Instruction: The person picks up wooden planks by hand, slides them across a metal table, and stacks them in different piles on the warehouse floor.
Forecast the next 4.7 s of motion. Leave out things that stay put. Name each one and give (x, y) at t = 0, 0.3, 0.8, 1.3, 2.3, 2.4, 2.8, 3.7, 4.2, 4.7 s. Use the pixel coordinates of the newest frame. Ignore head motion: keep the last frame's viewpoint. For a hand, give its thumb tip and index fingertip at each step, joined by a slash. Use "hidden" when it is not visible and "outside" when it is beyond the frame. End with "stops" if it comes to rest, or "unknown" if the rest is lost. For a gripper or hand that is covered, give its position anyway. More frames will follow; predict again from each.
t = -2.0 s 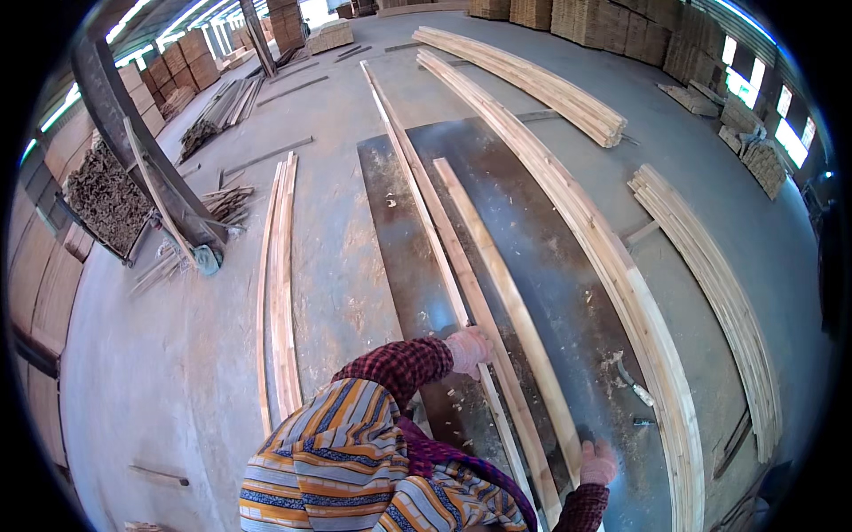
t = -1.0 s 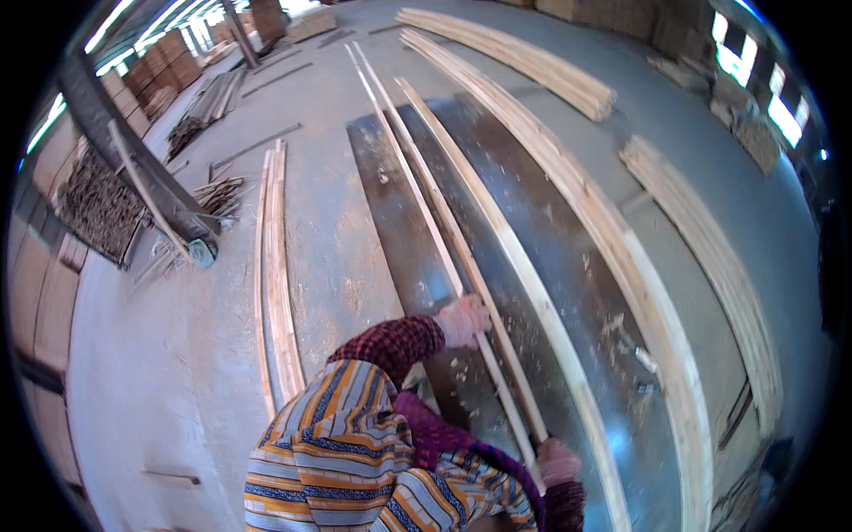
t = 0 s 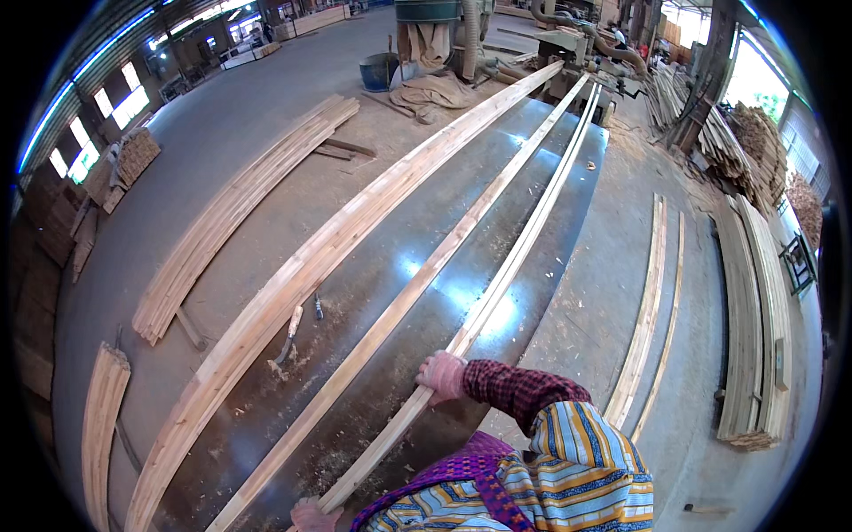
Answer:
bundle of long wooden planks: (415, 403) (419, 408) (420, 416) (427, 426) (369, 461) (374, 457) (375, 454) (406, 422) (413, 411) (395, 435)
long wooden plank: (386, 323) (386, 323) (386, 323) (358, 329) (328, 500) (344, 486) hidden hidden hidden hidden
left hand: (335, 506)/(317, 504) (346, 505)/(328, 497) (370, 493)/(347, 489) (373, 496)/(355, 490) (378, 473)/(353, 469) (377, 472)/(352, 467) (377, 479)/(338, 462) (353, 507)/(321, 490) (372, 488)/(338, 469) (385, 472)/(350, 459)
right hand: (436, 403)/(430, 382) (449, 391)/(443, 369) (428, 340)/(422, 318) (395, 338)/(390, 327) (400, 401)/(399, 388) (421, 378)/(419, 366) (441, 361)/(433, 355) (430, 423)/(415, 397) (448, 400)/(431, 373) (451, 391)/(427, 364)

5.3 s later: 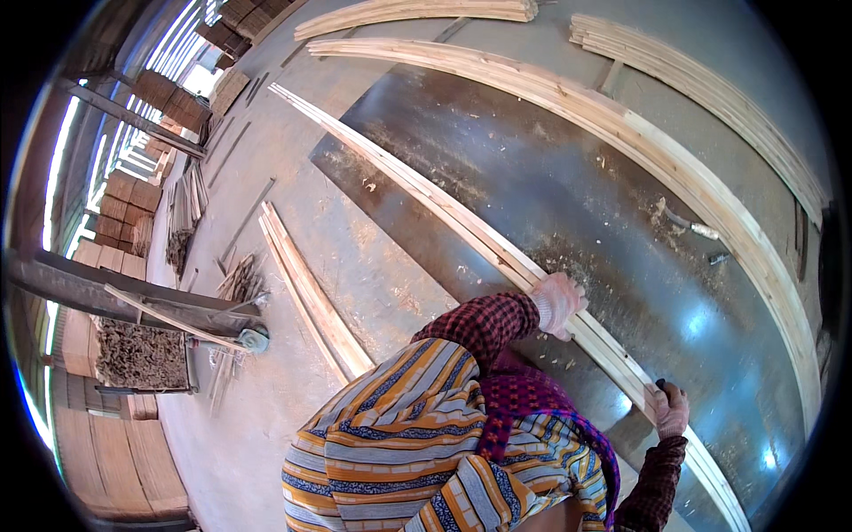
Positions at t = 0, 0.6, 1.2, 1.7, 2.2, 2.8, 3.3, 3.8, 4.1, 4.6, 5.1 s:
bundle of long wooden planks: (592, 339) (590, 338) (616, 364) (618, 370) (619, 370) (614, 361) (610, 358) (607, 360) (611, 360) (607, 359) (603, 356)
left hand: (566, 339)/(572, 304) (565, 341)/(574, 308) (553, 332)/(568, 297) (549, 327)/(563, 290) (552, 334)/(565, 298) (552, 330)/(565, 296) (551, 328)/(568, 291) (552, 328)/(571, 292) (552, 328)/(570, 291) (553, 330)/(571, 293) (555, 334)/(571, 297)
right hand: (653, 395)/(664, 385) (674, 381)/(671, 389) stops

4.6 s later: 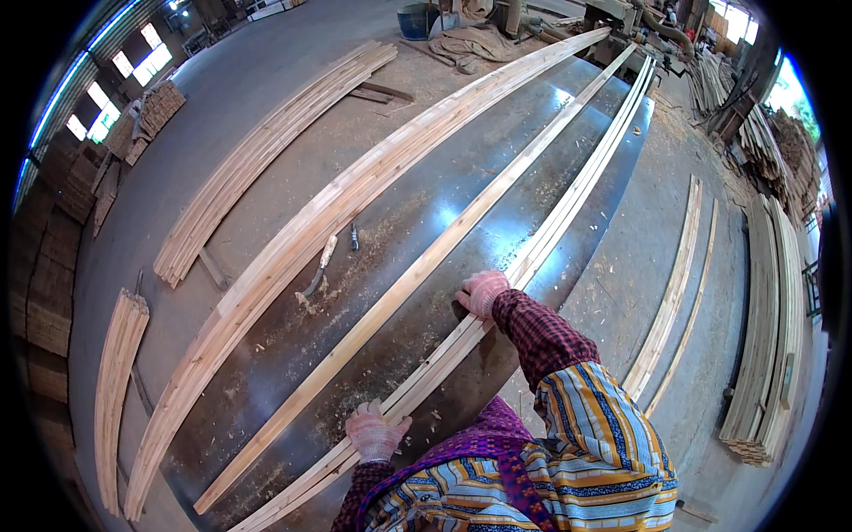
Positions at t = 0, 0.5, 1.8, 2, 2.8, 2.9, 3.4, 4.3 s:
long wooden plank: (423, 266) (423, 266) (423, 266) (423, 266) (389, 309) (387, 319) (412, 351) hidden
right hand: (457, 294)/(471, 294) (458, 296)/(469, 294) (453, 298)/(467, 298) (452, 297)/(461, 294) (390, 328)/(389, 314) (382, 345)/(384, 331) (402, 375)/(404, 366) (465, 315)/(474, 309)

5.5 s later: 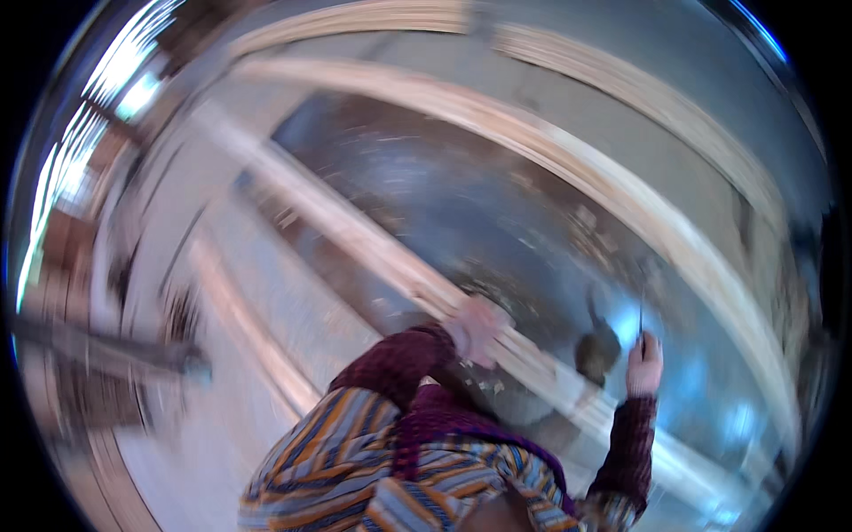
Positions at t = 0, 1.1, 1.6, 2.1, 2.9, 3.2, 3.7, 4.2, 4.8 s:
bundle of long wooden planks: (519, 356) (663, 398) (675, 419) (667, 443) (665, 463) (663, 461) (664, 456) (671, 436) (642, 413)
curved knife with wooden handle: (643, 326) outside outside hidden hidden (763, 483) (766, 477) (765, 459) (716, 416)
left hand: (492, 360)/(498, 325) (683, 461)/(712, 425) (698, 464)/(720, 431) (689, 466)/(710, 441) (690, 474)/(707, 446) (688, 469)/(708, 447) (688, 470)/(707, 444) (689, 469)/(707, 442) outside/(543, 516)
right hand: (640, 343)/(643, 331) outside outside (744, 508)/(745, 504) (759, 486)/(758, 481) (756, 487)/(756, 483) (749, 488)/(758, 475) (757, 454)/(755, 457) (708, 410)/(715, 391)

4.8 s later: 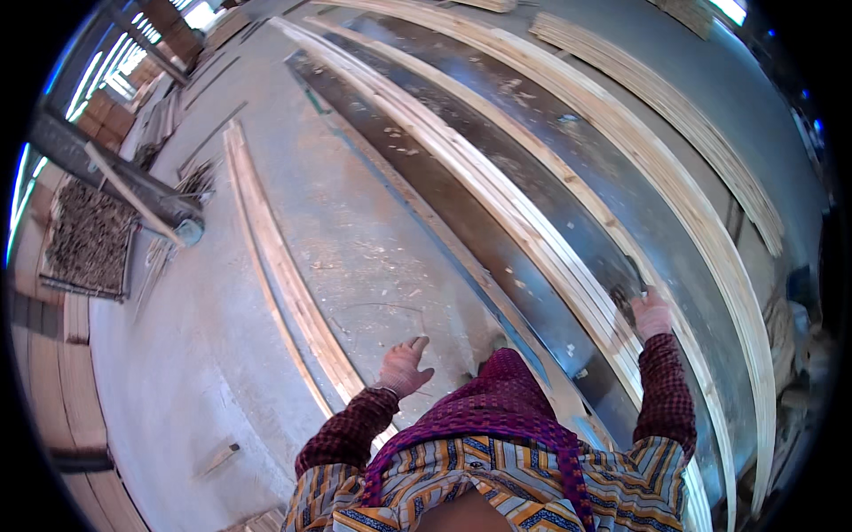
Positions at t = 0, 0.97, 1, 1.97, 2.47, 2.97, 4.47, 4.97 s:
bundle of long wooden planks: (559, 273) (460, 198) (464, 202) (431, 181) (424, 185) (445, 196) (405, 185) (421, 183)
long wooden plank: (606, 219) (522, 135) (526, 138) (484, 121) (450, 126) (461, 167) hidden hidden
curved knife with wooden handle: (642, 286) (613, 171) stops
left hand: (431, 371)/(425, 339) (417, 157)/(444, 124) (414, 156)/(444, 125) (402, 156)/(423, 136) (390, 172)/(422, 149) (397, 172)/(424, 146) (360, 155)/(391, 121) (367, 157)/(399, 118)
right hand: (636, 299)/(646, 287) (533, 172)/(548, 172) (532, 172)/(547, 171) (507, 148)/(516, 142) (502, 178)/(516, 173) (538, 233)/(541, 239) (390, 189)/(425, 144) (402, 188)/(432, 150)

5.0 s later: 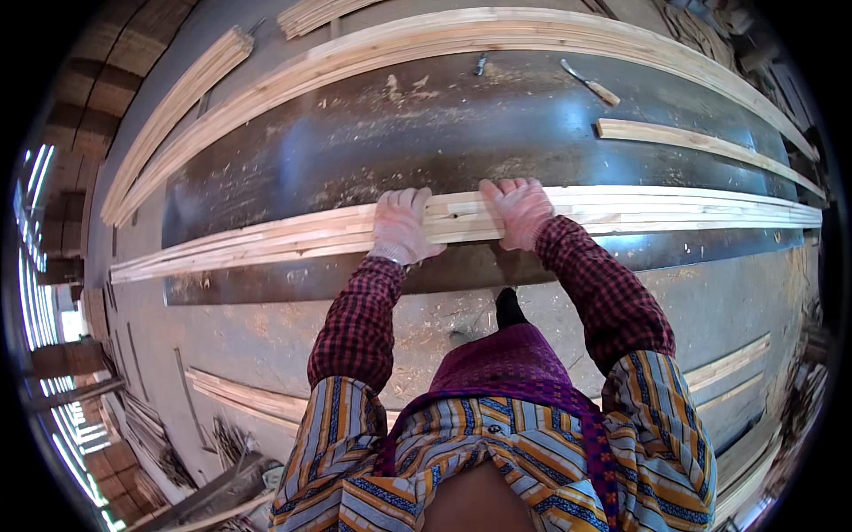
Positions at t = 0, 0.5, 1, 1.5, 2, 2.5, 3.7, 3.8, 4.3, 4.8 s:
bundle of long wooden planks: (459, 218) (426, 234) (413, 237) (395, 275) (266, 321) (192, 322) (115, 286) (114, 287) (108, 278) (99, 276)
left hand: (437, 248)/(422, 192) (314, 233)/(335, 246) (326, 248)/(338, 240) (311, 278)/(325, 270) (205, 331)/(215, 317) (159, 326)/(167, 318) (106, 294)/(114, 286) (105, 295)/(113, 289) (102, 290)/(109, 286) (92, 286)/(99, 282)
right hand: (507, 238)/(490, 189) (505, 237)/(488, 214) (526, 223)/(523, 197) (469, 231)/(475, 224) (306, 295)/(320, 285) (212, 306)/(224, 300) (118, 274)/(125, 273) (115, 272)/(122, 273) (107, 265)/(113, 266) (99, 261)/(105, 261)

